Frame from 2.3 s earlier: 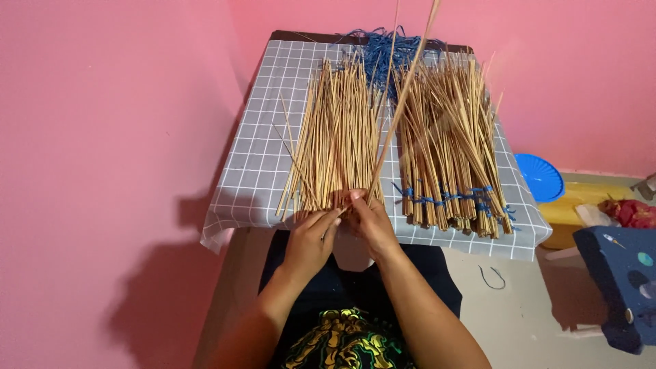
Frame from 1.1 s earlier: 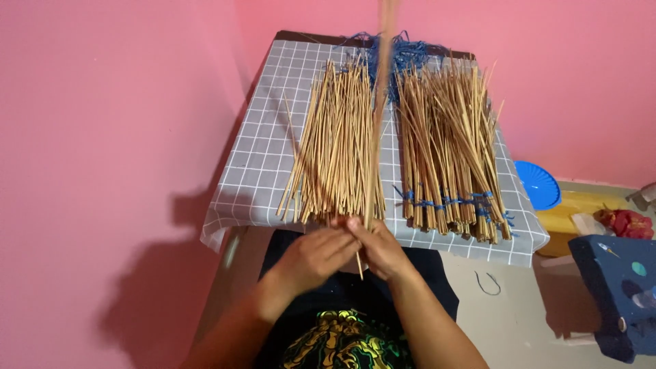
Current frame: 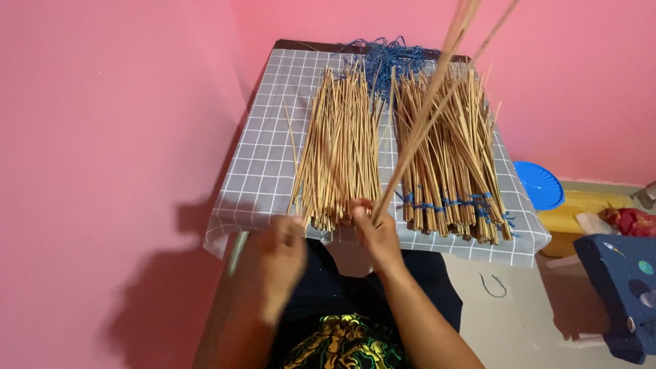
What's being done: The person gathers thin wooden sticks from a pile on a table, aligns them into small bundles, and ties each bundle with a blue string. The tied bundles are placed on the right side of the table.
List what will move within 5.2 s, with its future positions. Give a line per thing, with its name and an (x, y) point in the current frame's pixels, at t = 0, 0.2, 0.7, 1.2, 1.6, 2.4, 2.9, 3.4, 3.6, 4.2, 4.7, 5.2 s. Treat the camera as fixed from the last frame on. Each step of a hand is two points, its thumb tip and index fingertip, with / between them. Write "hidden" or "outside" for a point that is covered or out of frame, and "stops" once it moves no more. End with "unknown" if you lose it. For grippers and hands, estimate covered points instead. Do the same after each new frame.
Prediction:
bundle of thin wooden sticks: (425, 111) (473, 125) (414, 102) (414, 105) (459, 93) (425, 103) (390, 116) (323, 158) (285, 147) (261, 202) (256, 132) (262, 231)
left hand: (294, 227)/(294, 227) (348, 251)/(348, 237) (285, 220)/(282, 217) (330, 236)/(338, 226) (290, 202)/(290, 204) (281, 175)/(276, 174) (303, 175)/(314, 172) (360, 221)/(362, 202) (319, 189)/(321, 214) (329, 201)/(330, 230) (338, 219)/(330, 247) (373, 265)/(373, 239)
right hand: (356, 208)/(350, 205) (375, 193)/(361, 204) (382, 193)/(373, 205) (352, 206)/(340, 210) (396, 185)/(388, 189) (387, 192)/(379, 206) (341, 217)/(340, 224) (319, 269)/(339, 285) (329, 271)/(319, 254) (400, 235)/(381, 227) (350, 270)/(348, 292) (368, 266)/(366, 251)

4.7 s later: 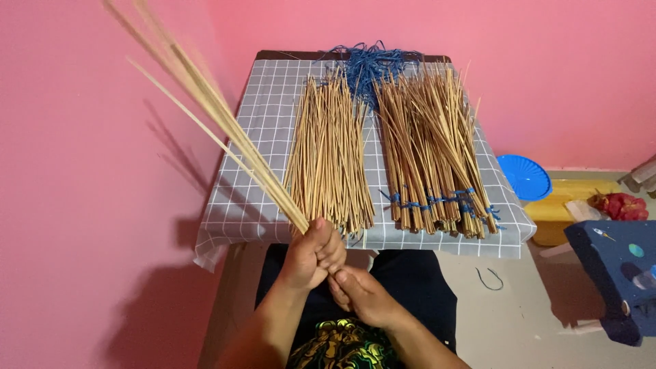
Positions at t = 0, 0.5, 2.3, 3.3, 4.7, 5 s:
bundle of thin wooden sticks: (238, 141) (251, 240) (258, 327) (246, 283) (230, 289) (230, 304)
piece of blue string: hidden hidden (379, 134) (345, 262) (360, 307) (343, 273)
left hand: (323, 223)/(318, 251) (361, 266)/(362, 240) (373, 355)/(326, 334) (324, 246)/(336, 218) (346, 302)/(363, 293) (336, 274)/(342, 248)
right hand: (340, 272)/(340, 295) (360, 268)/(357, 252) (392, 133)/(391, 117) (360, 280)/(353, 274) (373, 286)/(375, 284) (344, 265)/(344, 269)

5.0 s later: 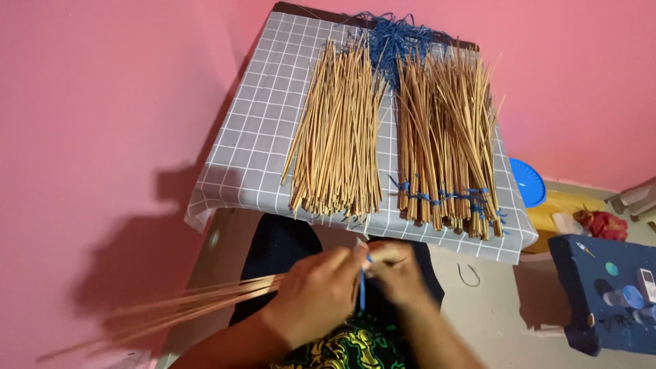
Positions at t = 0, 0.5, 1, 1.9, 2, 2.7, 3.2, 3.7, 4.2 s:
bundle of thin wooden sticks: (241, 290) (246, 267) (255, 282) (360, 158) (361, 160) (356, 171) (355, 175) (357, 178) (371, 176)
piece of blue string: (364, 272) (371, 293) (359, 252) (370, 246) (368, 249) (368, 240) (368, 241) (363, 249) (365, 247)
left hand: (359, 273)/(368, 246) (351, 298)/(363, 297) (355, 260)/(364, 244) (368, 244)/(382, 240) (363, 251)/(380, 242) (366, 245)/(367, 236) (366, 245)/(368, 241) (360, 247)/(365, 237) (360, 246)/(363, 235)
right hand: (364, 263)/(362, 266) (378, 285)/(375, 284) (365, 274)/(359, 264) (368, 253)/(366, 245) (369, 251)/(367, 246) (370, 247)/(385, 235) (365, 243)/(361, 239) (368, 245)/(364, 242) (368, 245)/(369, 249)

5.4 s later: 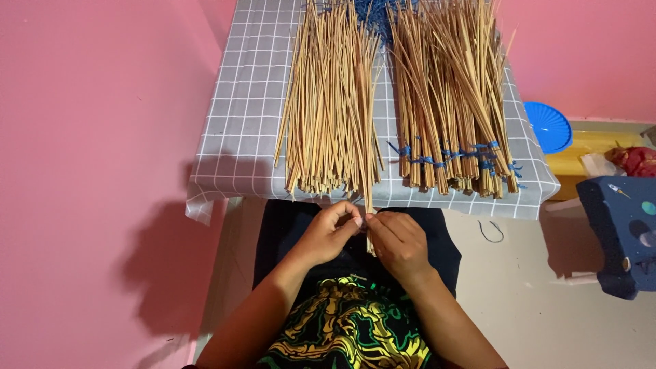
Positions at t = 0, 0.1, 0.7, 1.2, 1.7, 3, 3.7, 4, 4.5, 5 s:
bundle of thin wooden sticks: (364, 149) (364, 149) (366, 148) (366, 149) (366, 149) (365, 150) (367, 148) (369, 157) (384, 125) outside
piece of blue string: (366, 223) (366, 224) (369, 222) (370, 220) (369, 220) (369, 224) (379, 222) (378, 234) (392, 231) (562, 160)
left hand: (361, 220)/(362, 220) (360, 219)/(362, 219) (363, 221)/(365, 220) (365, 224)/(368, 212) (364, 221)/(368, 215) (362, 216)/(364, 230) (371, 213)/(373, 227) (363, 223)/(362, 238) (355, 208)/(354, 222) (324, 235)/(318, 249)
right hand: (366, 219)/(364, 218) (367, 220)/(365, 218) (372, 218)/(370, 219) (372, 217)/(372, 217) (367, 215)/(368, 216) (391, 223)/(390, 225) (405, 222)/(401, 223) (378, 237)/(378, 212) (394, 236)/(393, 204) (556, 159)/(565, 145)

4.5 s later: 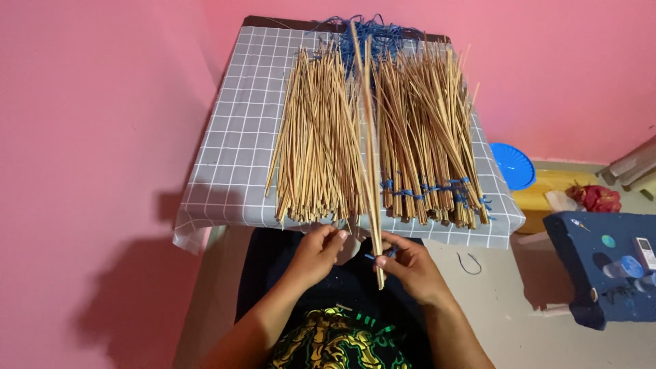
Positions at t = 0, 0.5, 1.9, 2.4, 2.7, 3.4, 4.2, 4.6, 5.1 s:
bundle of thin wooden sticks: (369, 159) (613, 149) (474, 143) (473, 146) (473, 146) hidden hidden hidden hidden
piece of blue string: (377, 257) (522, 193) hidden hidden hidden hidden hidden hidden hidden
bundle of thin wooden sticks: hidden hidden hidden hidden hidden (246, 79) (358, 111) (398, 114) (299, 144)
left hand: (343, 234)/(342, 248) (311, 262)/(305, 276) (310, 269)/(304, 279) (281, 201)/(282, 200) (269, 174)/(268, 174) (247, 182)/(263, 184) (328, 239)/(330, 237) (333, 243)/(339, 243) (327, 238)/(327, 236)
right hand: (379, 262)/(377, 231) (517, 192)/(524, 180) (488, 179)/(485, 179) (508, 243)/(501, 238) (452, 256)/(448, 249) (411, 259)/(406, 249) (362, 219)/(356, 212) (337, 232)/(332, 239) (330, 246)/(330, 235)

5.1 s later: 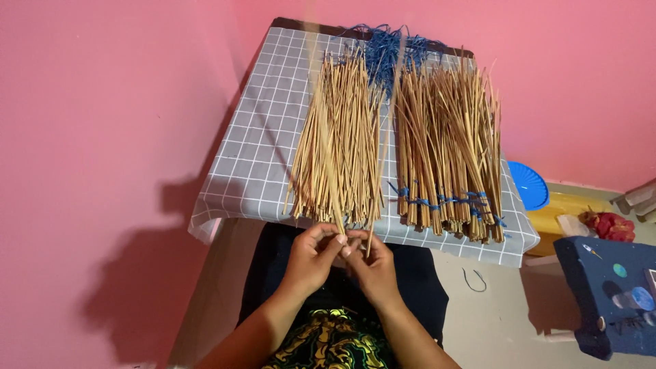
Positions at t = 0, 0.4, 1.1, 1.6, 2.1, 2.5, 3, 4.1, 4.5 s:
bundle of thin wooden sticks: (324, 144) (356, 157) (422, 83) (437, 88) (430, 116) (397, 99) (260, 130) (455, 93) (501, 150)
left hand: (344, 238)/(343, 236) (349, 246)/(352, 239) (286, 173)/(284, 176) (259, 165)/(260, 167) (324, 223)/(338, 212) (304, 216)/(312, 208) (328, 217)/(343, 199) (270, 193)/(268, 196) (336, 221)/(340, 215)
right hand: (346, 246)/(345, 236) (348, 257)/(348, 254) (395, 174)/(401, 163) (394, 174)/(384, 198) (361, 192)/(343, 202) (380, 184)/(368, 189) (323, 250)/(329, 265) (388, 177)/(383, 190) (388, 177)/(366, 184)

